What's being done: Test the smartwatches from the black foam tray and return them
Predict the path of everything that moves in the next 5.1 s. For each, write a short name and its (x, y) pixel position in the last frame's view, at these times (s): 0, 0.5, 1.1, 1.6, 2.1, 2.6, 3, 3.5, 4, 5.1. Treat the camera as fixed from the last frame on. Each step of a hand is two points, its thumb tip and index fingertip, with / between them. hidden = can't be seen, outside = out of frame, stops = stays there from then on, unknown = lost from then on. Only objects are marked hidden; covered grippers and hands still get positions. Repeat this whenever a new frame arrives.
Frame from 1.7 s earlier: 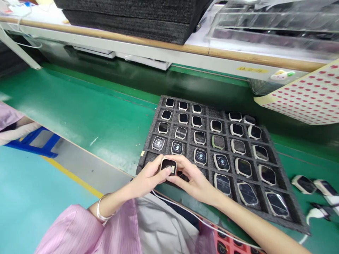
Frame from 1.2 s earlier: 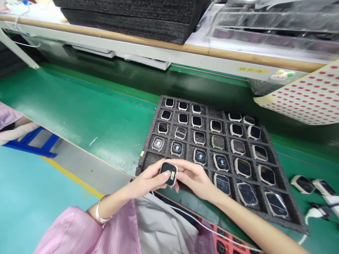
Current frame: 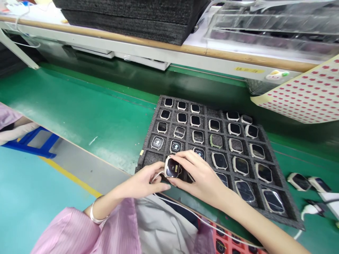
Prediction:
silver smartwatch: (172, 168) (172, 169) (172, 175) (172, 173) (170, 168) (171, 173) (173, 173) (172, 171) (173, 170) (175, 170)
left hand: (172, 187)/(173, 173) (172, 183)/(173, 176) (174, 178)/(177, 179) (174, 177)/(172, 178) (172, 172)/(170, 175) (172, 175)/(177, 178) (174, 177)/(177, 177) (174, 176)/(171, 176) (176, 181)/(175, 177) (178, 189)/(175, 181)
right hand: (172, 176)/(168, 159) (173, 177)/(167, 160) (181, 179)/(168, 164) (175, 188)/(168, 163) (170, 180)/(166, 159) (179, 173)/(170, 162) (180, 176)/(170, 160) (174, 185)/(169, 158) (174, 179)/(169, 159) (177, 178)/(170, 162)

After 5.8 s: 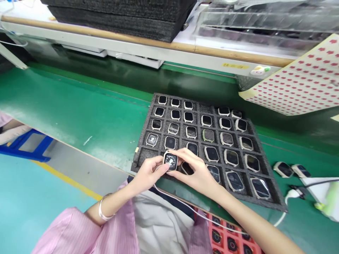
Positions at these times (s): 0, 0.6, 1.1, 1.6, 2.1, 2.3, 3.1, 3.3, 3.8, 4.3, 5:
silver smartwatch: (171, 162) (171, 172) (171, 221) outside (203, 194) (201, 178) (194, 168) (192, 168) (192, 175) (191, 176) (152, 158)
left hand: (171, 163)/(172, 168) (172, 169)/(170, 168) (172, 212)/(173, 210) (167, 251)/(172, 240) (200, 192)/(194, 187) (200, 192)/(193, 178) (186, 175)/(187, 174) (186, 178)/(187, 177) (191, 187)/(188, 182) (191, 178)/(184, 181) (182, 218)/(177, 211)
right hand: (170, 171)/(167, 151) (172, 176)/(166, 154) (178, 206)/(165, 182) (176, 239)/(159, 200) (199, 207)/(190, 170) (196, 185)/(190, 164) (190, 179)/(186, 157) (189, 180)/(184, 158) (186, 184)/(182, 164) (183, 184)/(182, 164) (148, 168)/(151, 150)

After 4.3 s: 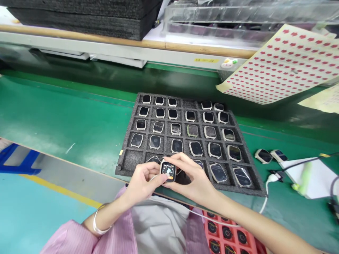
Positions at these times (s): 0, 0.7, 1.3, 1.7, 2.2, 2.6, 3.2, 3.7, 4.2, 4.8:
silver smartwatch: (168, 171) (134, 158) stops
silver smartwatch: (153, 161) (154, 161) (155, 161) (155, 167) (155, 170) (155, 170) (161, 162) (155, 162) stops
silver smartwatch: hidden hidden hidden hidden hidden hidden (173, 164) (174, 164) (168, 172) (170, 172)
black charging dock with white cable: hidden (167, 202) (137, 161) (148, 175) (149, 175) (150, 175) (152, 175) (153, 174) hidden hidden
left hand: (171, 174)/(166, 177) (165, 214)/(161, 208) (142, 170)/(142, 166) (160, 183)/(159, 166) (160, 172)/(159, 173) (160, 173)/(160, 173) (155, 187)/(156, 177) (157, 184)/(157, 180) (171, 186)/(171, 170) (177, 175)/(173, 172)
right hand: (165, 180)/(162, 160) (132, 168)/(134, 150) (152, 165)/(156, 158) (157, 173)/(150, 159) (158, 176)/(150, 160) (157, 178)/(150, 161) (158, 170)/(154, 155) (184, 170)/(168, 160) (170, 178)/(165, 164) (169, 181)/(166, 163)

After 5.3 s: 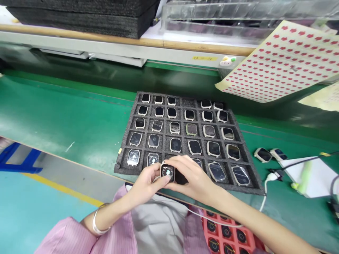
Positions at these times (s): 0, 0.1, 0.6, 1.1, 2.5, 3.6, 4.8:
silver smartwatch: (167, 173) (167, 174) (175, 164) (178, 166) stops
silver smartwatch: hidden hidden hidden (197, 169) (188, 177) (188, 179) (196, 169)
silver smartwatch: (217, 171) (217, 171) (217, 171) (217, 171) (217, 171) (217, 171) (209, 178)
black charging dock with white cable: hidden hidden (156, 171) (180, 169) hidden hidden (183, 173)
left hand: (173, 176)/(171, 173) (173, 176)/(171, 173) (165, 185)/(162, 173) (189, 187)/(184, 174) (191, 180)/(188, 177) (190, 182)/(187, 179) (192, 187)/(191, 176)
right hand: (165, 184)/(164, 164) (165, 184)/(164, 164) (170, 173)/(168, 157) (199, 174)/(192, 162) (184, 184)/(180, 165) (185, 185)/(179, 167) (216, 184)/(206, 168)

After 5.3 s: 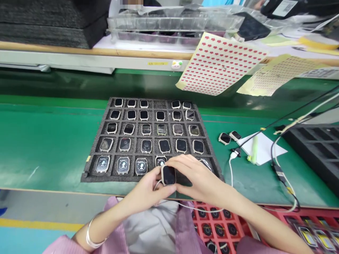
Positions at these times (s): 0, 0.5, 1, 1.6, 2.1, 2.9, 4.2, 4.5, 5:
silver smartwatch: (168, 175) (157, 175) (154, 167) (160, 167) (160, 171) (164, 174) (192, 168) stops
silver smartwatch: (205, 164) (205, 164) (205, 164) (205, 164) (205, 164) (205, 164) (208, 167) (179, 178) (172, 177)
left hand: (177, 187)/(175, 174) (164, 178)/(165, 174) (158, 166)/(161, 171) (162, 168)/(164, 174) (166, 177)/(166, 176) (169, 177)/(170, 172) (189, 181)/(185, 175) (189, 187)/(185, 174) (182, 174)/(181, 172)
right hand: (173, 182)/(165, 169) (167, 171)/(159, 163) (169, 168)/(160, 157) (164, 176)/(156, 159) (164, 177)/(156, 164) (168, 180)/(160, 165) (204, 169)/(199, 153) (186, 178)/(172, 165) (178, 176)/(170, 166)

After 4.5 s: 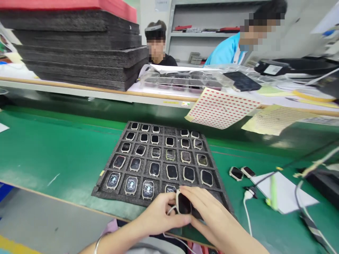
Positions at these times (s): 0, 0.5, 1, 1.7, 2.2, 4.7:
silver smartwatch: (183, 203) (179, 203) (179, 203) (180, 206) (213, 200) (240, 205)
silver smartwatch: (135, 164) (135, 164) (135, 164) (135, 164) (135, 164) (153, 174)
left hand: (194, 219)/(191, 205) (187, 203)/(186, 202) (186, 205)/(186, 205) (187, 208)/(187, 207) (193, 226)/(190, 213) unknown
right hand: (191, 210)/(178, 193) (183, 206)/(175, 193) (182, 211)/(176, 193) (183, 214)/(177, 195) (210, 208)/(206, 190) (151, 184)/(149, 168)

